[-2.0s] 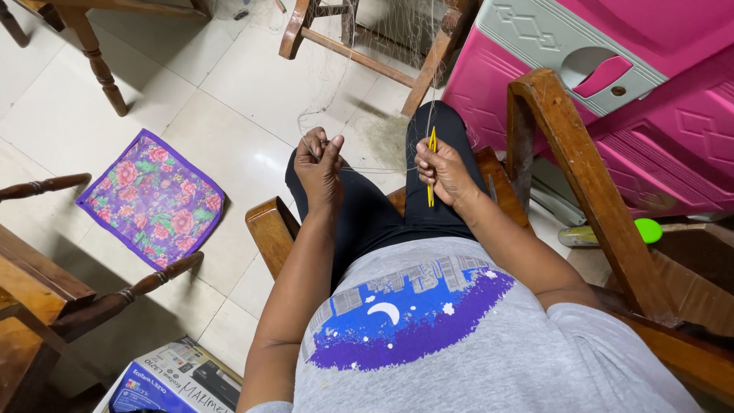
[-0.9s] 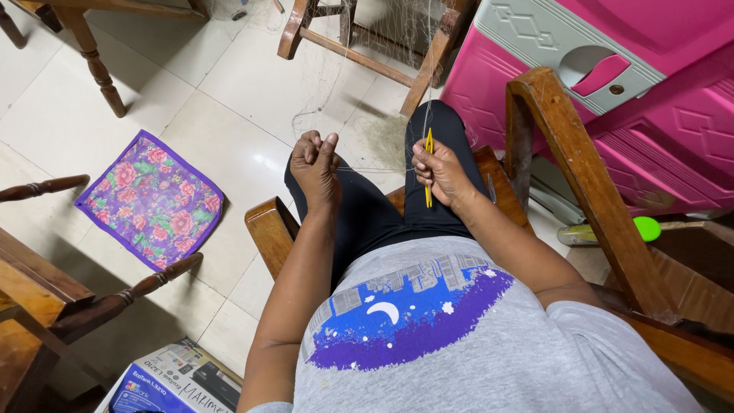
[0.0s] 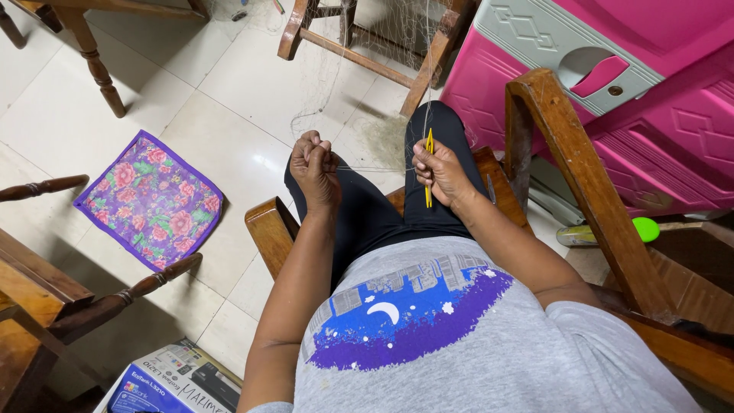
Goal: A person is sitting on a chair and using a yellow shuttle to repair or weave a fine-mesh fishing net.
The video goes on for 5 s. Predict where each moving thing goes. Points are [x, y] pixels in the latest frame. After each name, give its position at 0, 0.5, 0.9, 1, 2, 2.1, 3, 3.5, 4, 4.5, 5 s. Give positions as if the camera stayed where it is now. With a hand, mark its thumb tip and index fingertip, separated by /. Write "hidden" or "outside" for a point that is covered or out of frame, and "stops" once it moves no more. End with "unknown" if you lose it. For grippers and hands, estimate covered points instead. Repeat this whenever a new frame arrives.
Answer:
yellow netting shuttle: [429, 168] [429, 168] [428, 168] [428, 168] [432, 167] [432, 167] [423, 167] [409, 132] [470, 72] [473, 75] [479, 75]
fine-mesh fishing net: [383, 80] [383, 80] [382, 81] [382, 81] [386, 80] [387, 80] [410, 52] [394, 46] [388, 34] [388, 39] [387, 42]
left hand: [328, 140]/[309, 160] [328, 139]/[308, 161] [329, 138]/[308, 161] [328, 138]/[308, 161] [301, 136]/[318, 125] [300, 136]/[316, 124] [307, 140]/[360, 119] [340, 136]/[348, 128] [325, 129]/[332, 123] [320, 129]/[326, 120] [316, 130]/[321, 121]
right hand: [413, 144]/[415, 147] [413, 144]/[416, 147] [413, 144]/[415, 147] [412, 144]/[415, 147] [418, 142]/[421, 146] [418, 142]/[421, 146] [403, 146]/[407, 148] [395, 101]/[398, 105] [467, 38]/[469, 41] [474, 40]/[478, 45] [479, 42]/[486, 42]

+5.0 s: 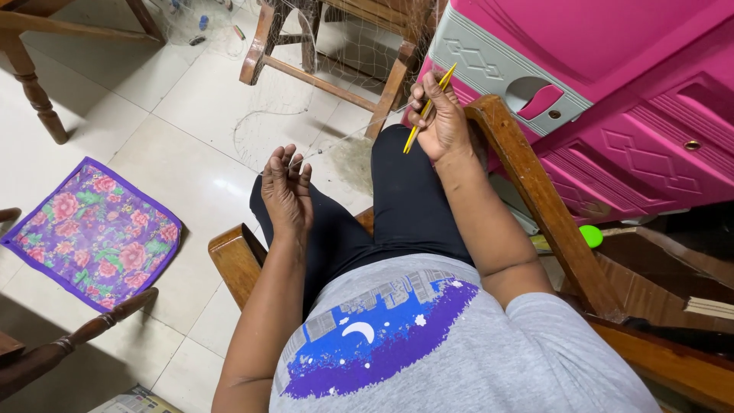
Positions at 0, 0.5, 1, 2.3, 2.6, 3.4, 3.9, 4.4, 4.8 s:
yellow netting shuttle: [429, 108] [431, 103] [430, 101] [381, 203] [400, 206] [476, 182] [488, 171] [476, 175] [468, 178]
fine-mesh fishing net: [342, 78] [340, 81] [336, 83] [346, 62] [346, 72] [379, 89] [373, 93] [374, 101] [375, 102]
left hand: [275, 161]/[281, 152] [274, 161]/[283, 151] [279, 163]/[293, 153] [332, 173]/[343, 166] [347, 177]/[354, 170] [292, 156]/[290, 153] [299, 167]/[299, 163] [286, 165]/[293, 161] [290, 159]/[294, 153]
right hand: [427, 79]/[433, 79] [431, 72]/[434, 74] [427, 68]/[431, 70] [355, 185]/[354, 176] [374, 194]/[374, 184] [470, 154]/[471, 155] [489, 141]/[487, 143] [480, 145]/[480, 145] [469, 147]/[469, 147]

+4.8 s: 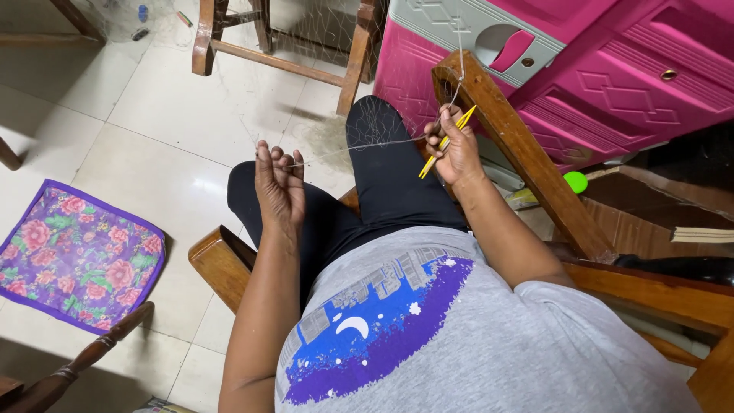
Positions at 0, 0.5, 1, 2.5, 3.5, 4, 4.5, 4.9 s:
yellow netting shuttle: [446, 141] [424, 150] [410, 151] [394, 158] [450, 151] [461, 201] [465, 210] [469, 182]
metal scissors: [437, 180] [437, 180] [437, 180] [437, 180] [437, 180] [437, 180] [447, 190] [431, 152]
fine-mesh fishing net: [338, 75] [337, 76] [347, 75] [314, 83] [313, 85] [318, 85] [319, 86] [298, 84]
left hand: [259, 149]/[263, 142] [276, 155]/[287, 152] [331, 166]/[332, 143] [312, 166]/[318, 172] [314, 163]/[318, 168] [311, 161]/[316, 163] [313, 158]/[318, 160] [302, 153]/[306, 156]
right hand: [443, 109]/[443, 109] [415, 119]/[417, 118] [405, 117]/[400, 119] [355, 149]/[350, 145] [438, 150]/[441, 147] [452, 199]/[459, 195] [461, 204]/[463, 202] [446, 172]/[451, 167]

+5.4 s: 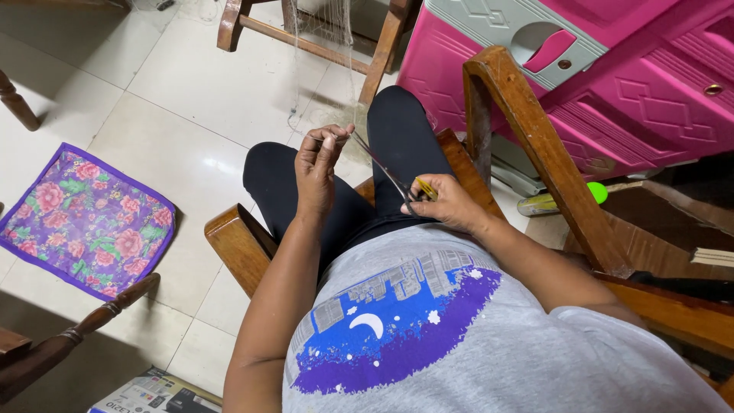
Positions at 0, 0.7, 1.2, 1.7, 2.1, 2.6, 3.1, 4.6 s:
yellow netting shuttle: [427, 190] [422, 191] [423, 188] [491, 194] [474, 193] [404, 132] [381, 121] [403, 107]
metal scissors: [388, 173] [384, 174] [390, 174] [474, 180] [469, 182] hidden hidden hidden
left hand: [329, 136]/[334, 139] [332, 138]/[337, 140] [327, 137]/[333, 141] [302, 134]/[308, 139] [304, 136]/[312, 142] [323, 141]/[317, 143] [337, 146]/[311, 145] [337, 144]/[315, 147]
right hand: [403, 210]/[409, 200] [398, 203]/[404, 200] [401, 199]/[406, 196] [478, 202]/[489, 201] [481, 195]/[484, 196] [375, 146]/[374, 141] [351, 129]/[353, 125] [375, 109]/[365, 104]

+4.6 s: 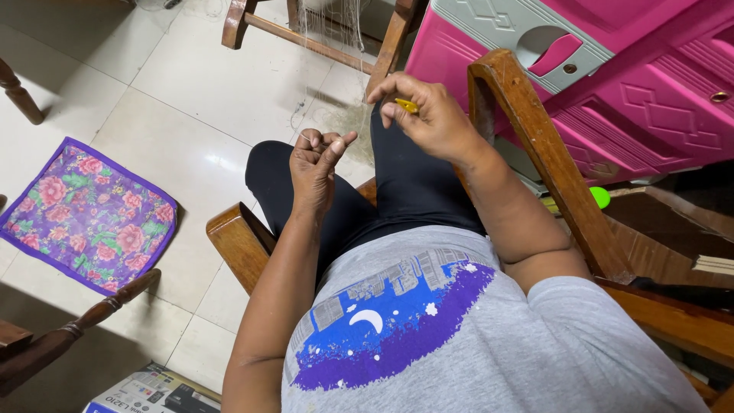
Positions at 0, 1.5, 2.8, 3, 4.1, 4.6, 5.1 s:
yellow netting shuttle: [408, 107] [387, 141] [390, 138] [379, 148] [379, 149] [376, 158] [374, 155]
left hand: [341, 143]/[319, 146] [349, 144]/[318, 146] [345, 149]/[320, 151] [330, 148]/[319, 150] [338, 147]/[342, 138] [337, 150]/[344, 142] [343, 153]/[348, 145]
right hand: [381, 109]/[370, 103] [360, 139]/[352, 128] [363, 138]/[364, 141] [351, 147]/[352, 146] [356, 142]/[355, 142] [356, 146]/[354, 147] [359, 150]/[359, 151]

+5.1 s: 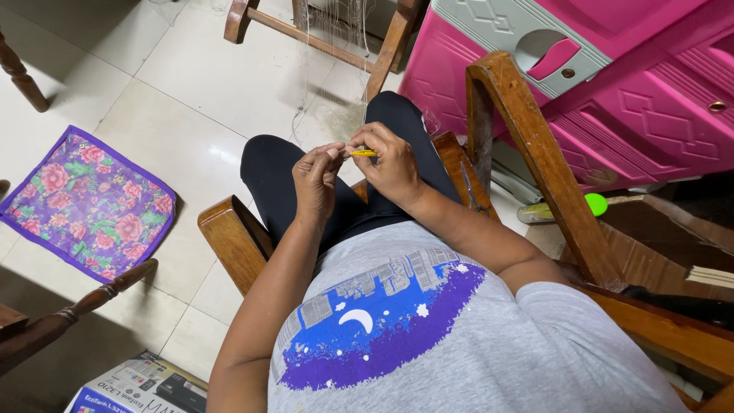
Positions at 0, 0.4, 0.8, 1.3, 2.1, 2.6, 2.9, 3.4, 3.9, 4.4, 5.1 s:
yellow netting shuttle: [365, 153] [365, 154] [366, 153] [379, 133] [347, 69] [324, 74] [319, 76] [321, 77] [331, 116] [356, 219] [390, 177]
fine-mesh fishing net: [336, 67] [335, 67] [334, 67] [335, 64] [326, 52] [330, 51] [331, 50] [330, 50] [327, 55] [330, 63] [335, 65]
left hand: [336, 150]/[341, 142] [347, 149]/[342, 142] [344, 145]/[342, 142] [335, 143]/[335, 143] [337, 144]/[340, 145] [337, 146]/[340, 154] [337, 144]/[340, 153] [334, 143]/[337, 152] [328, 144]/[333, 152] [334, 145]/[338, 148] [353, 153]/[353, 154]
right hand: [350, 147]/[350, 148] [350, 151]/[350, 150] [349, 148]/[347, 150] [364, 137]/[355, 116] [330, 105]/[345, 117] [323, 126]/[344, 126] [321, 128]/[330, 127] [324, 124]/[333, 126] [347, 162]/[337, 162] [360, 255]/[342, 250] [360, 169]/[358, 162]

